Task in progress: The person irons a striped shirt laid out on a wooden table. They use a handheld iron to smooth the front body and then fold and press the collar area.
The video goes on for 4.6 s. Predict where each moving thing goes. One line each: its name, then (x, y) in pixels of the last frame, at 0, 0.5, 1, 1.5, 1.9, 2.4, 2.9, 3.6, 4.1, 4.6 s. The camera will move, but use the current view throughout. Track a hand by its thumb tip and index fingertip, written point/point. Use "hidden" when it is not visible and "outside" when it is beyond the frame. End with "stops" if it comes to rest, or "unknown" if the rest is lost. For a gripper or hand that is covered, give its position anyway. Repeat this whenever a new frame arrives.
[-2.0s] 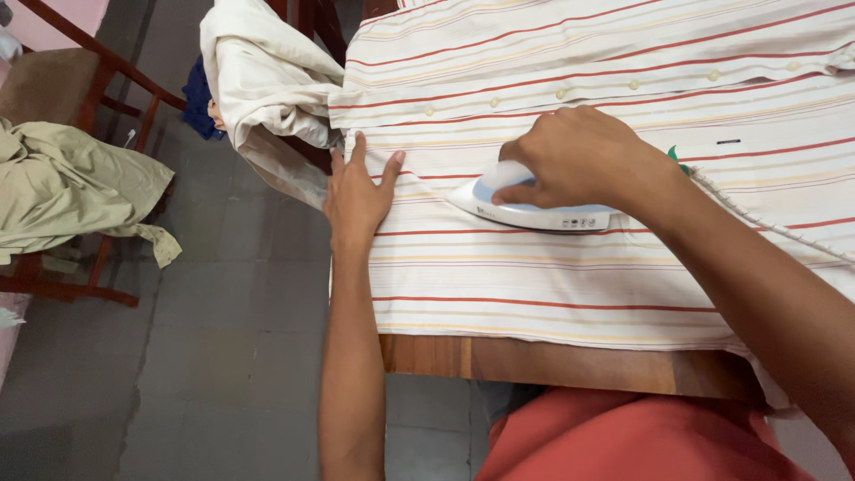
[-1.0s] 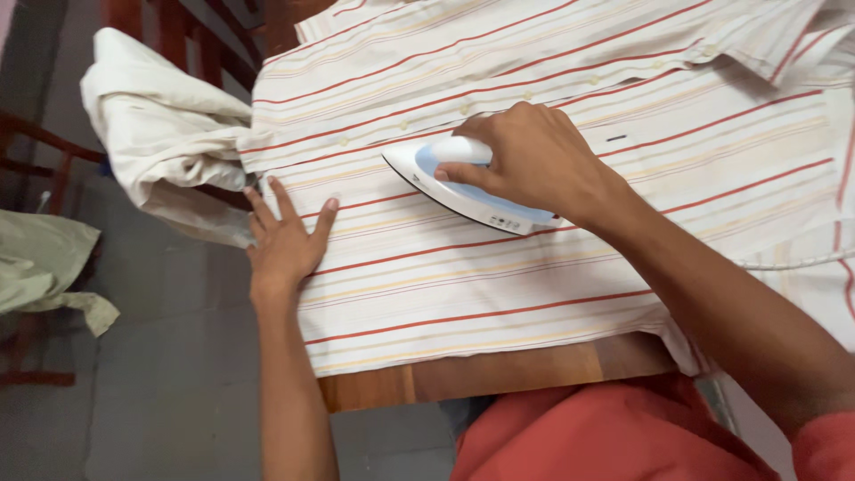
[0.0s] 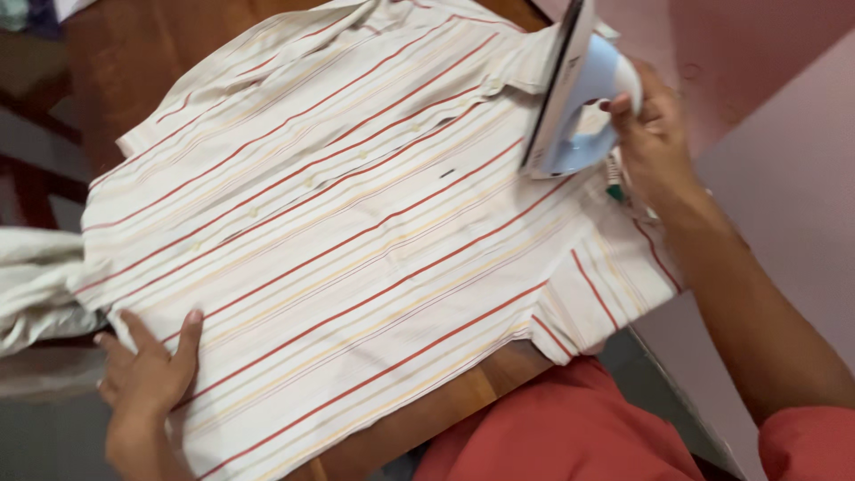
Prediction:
white and blue iron: (577, 96) (591, 93) (587, 105) (583, 103) (588, 101) (584, 102) (568, 127) stops
white shirt with red stripes: (374, 214) (374, 214) (374, 214) (374, 214) (374, 214) (374, 214) (394, 199) (371, 215) (372, 220) (379, 211)
left hand: (200, 316)/(118, 312) (196, 314)/(121, 313) (558, 407)/(581, 384) (600, 380)/(594, 368) (591, 373)/(590, 360) (631, 374)/(622, 377) (483, 254)/(492, 240) (582, 362)/(596, 319) (364, 200)/(364, 212) (165, 273)/(164, 267)
right hand: (625, 99)/(605, 60) (648, 100)/(614, 74) (637, 108)/(610, 78) (635, 109)/(614, 89) (640, 103)/(617, 87) (653, 99)/(670, 40) (676, 266)/(620, 222) (555, 266)/(564, 251) (513, 109)/(480, 93) (437, 245)/(420, 222)

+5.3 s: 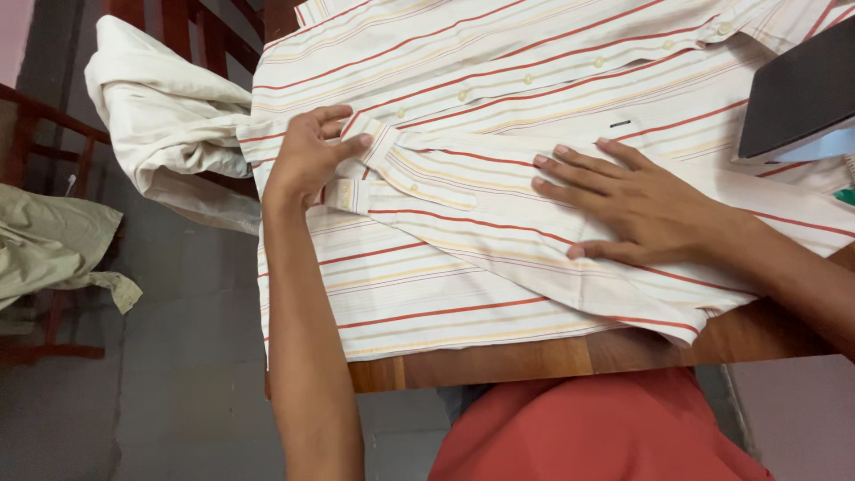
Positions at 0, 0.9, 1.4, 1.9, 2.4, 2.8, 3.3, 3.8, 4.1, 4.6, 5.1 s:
left hand: (368, 138)/(359, 111) (526, 196)/(519, 154) (476, 185)/(470, 135) (452, 185)/(444, 135) (448, 183)/(442, 133) (447, 184)/(441, 134) (449, 184)/(443, 134) (448, 182)/(441, 135) (448, 181)/(442, 134) (448, 182)/(441, 135) (444, 190)/(437, 141)
right hand: (570, 255)/(536, 184) (539, 247)/(530, 168) (519, 260)/(510, 172) (487, 245)/(476, 170) (449, 214)/(456, 139) (450, 216)/(456, 142) (461, 236)/(459, 158) (550, 246)/(570, 161) (566, 261)/(592, 168) (560, 248)/(589, 160) (419, 230)/(401, 159)

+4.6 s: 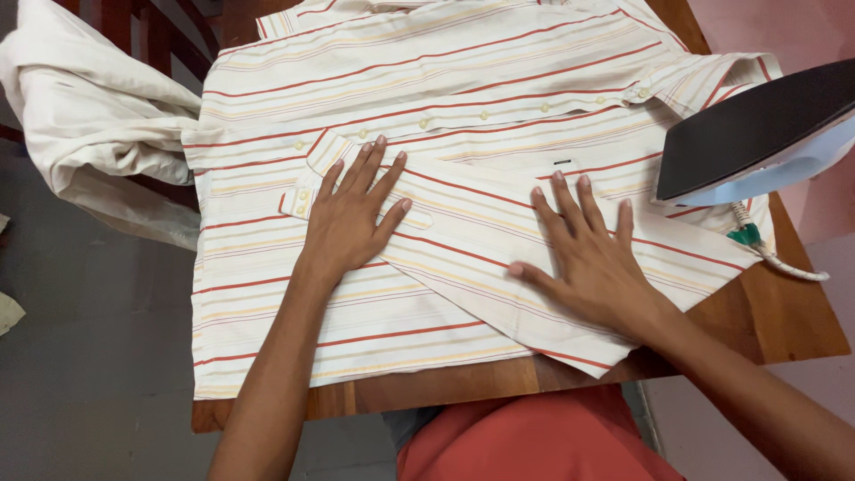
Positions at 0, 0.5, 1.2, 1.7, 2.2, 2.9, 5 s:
left hand: (407, 200)/(403, 155) (402, 208)/(398, 160) (405, 209)/(400, 152) (400, 207)/(402, 155) (400, 201)/(391, 152) (423, 212)/(424, 163) (422, 212)/(419, 160)
right hand: (511, 270)/(538, 191) (376, 246)/(361, 173) (324, 284)/(303, 221) (347, 266)/(328, 196) (411, 258)/(424, 175) (420, 268)/(446, 179) (734, 217)/(774, 184)

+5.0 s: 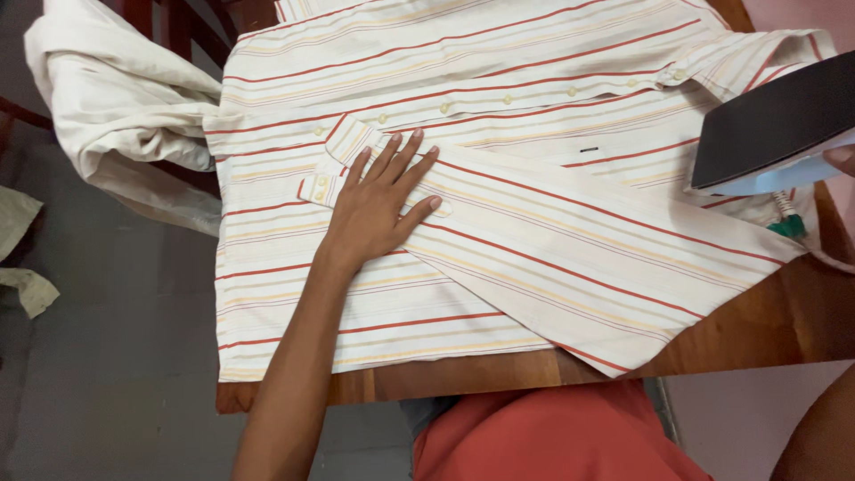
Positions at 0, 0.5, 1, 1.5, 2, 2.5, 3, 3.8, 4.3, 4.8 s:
white and blue iron: (783, 131) (717, 121) (479, 150) (425, 171) (426, 172) (437, 169) (450, 171) (481, 198) (480, 205) (469, 195)
left hand: (438, 200)/(435, 148) (434, 199)/(419, 140) (345, 163)/(350, 138) (344, 161)/(351, 135) (346, 162)/(357, 131) (347, 161)/(356, 130) (350, 159)/(356, 129) (347, 153)/(343, 136) (335, 151)/(333, 117) (352, 155)/(338, 129)
right hand: (764, 208)/(808, 174) (710, 118)/(728, 98) (468, 167)/(505, 114) (400, 170)/(440, 141) (406, 177)/(443, 144) (419, 180)/(438, 122) (433, 175)/(462, 134) (460, 196)/(493, 162) (461, 202)/(505, 177) (446, 191)/(484, 161)

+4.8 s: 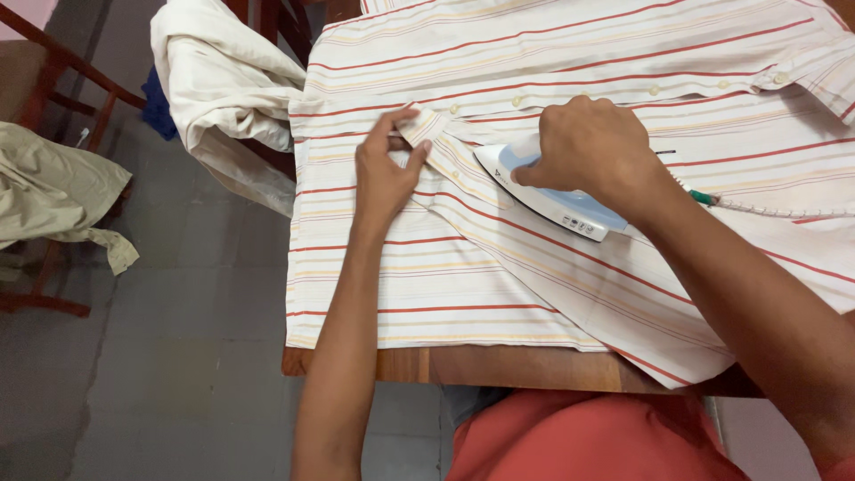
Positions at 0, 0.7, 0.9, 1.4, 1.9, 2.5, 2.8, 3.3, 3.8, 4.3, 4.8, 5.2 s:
white and blue iron: (550, 187) (572, 187) (557, 189) (512, 186) (507, 180) (542, 181) (562, 186) (571, 193) (576, 197) (598, 223) (612, 257) (646, 215)
left hand: (427, 143)/(417, 117) (425, 148)/(421, 136) (429, 150)/(423, 136) (428, 150)/(422, 134) (431, 152)/(427, 133) (428, 148)/(438, 129) stops
right hand: (520, 184)/(561, 156) (538, 192)/(583, 161) (525, 185)/(571, 157) (479, 181)/(512, 150) (474, 167)/(509, 145) (510, 175)/(546, 140) (527, 180)/(572, 152) (540, 193)/(590, 167) (546, 193)/(595, 170) (575, 235)/(614, 204) (600, 281)/(633, 243) (604, 203)/(676, 198)

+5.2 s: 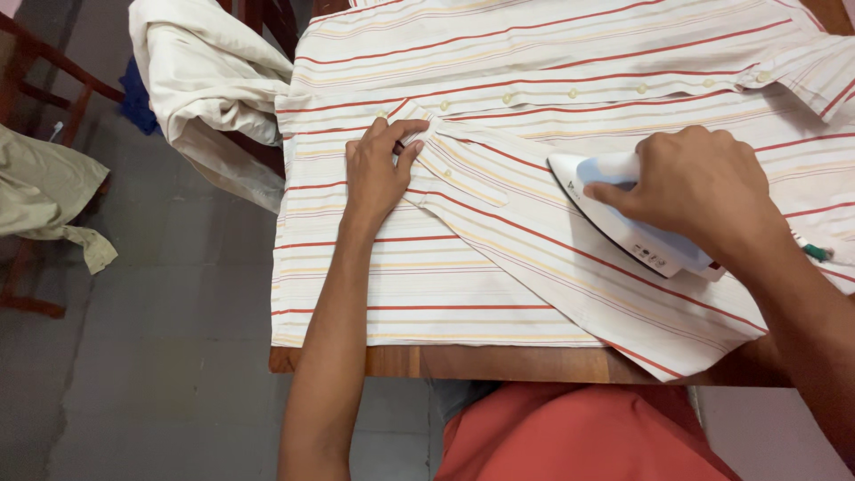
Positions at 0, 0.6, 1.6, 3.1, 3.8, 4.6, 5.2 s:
white and blue iron: (631, 211) (619, 231) (617, 232) (490, 212) stops
left hand: (423, 143)/(425, 127) (421, 143)/(423, 127) (420, 145)/(423, 127) (419, 146)/(371, 128) (397, 153)/(379, 147) (392, 137)/(377, 141) (384, 131)/(372, 138)
right hand: (590, 199)/(659, 195) (598, 245)/(642, 214) (598, 244)/(641, 218) (461, 217)/(501, 183) (454, 208)/(495, 184) (453, 202)/(494, 181) (447, 205)/(493, 182)

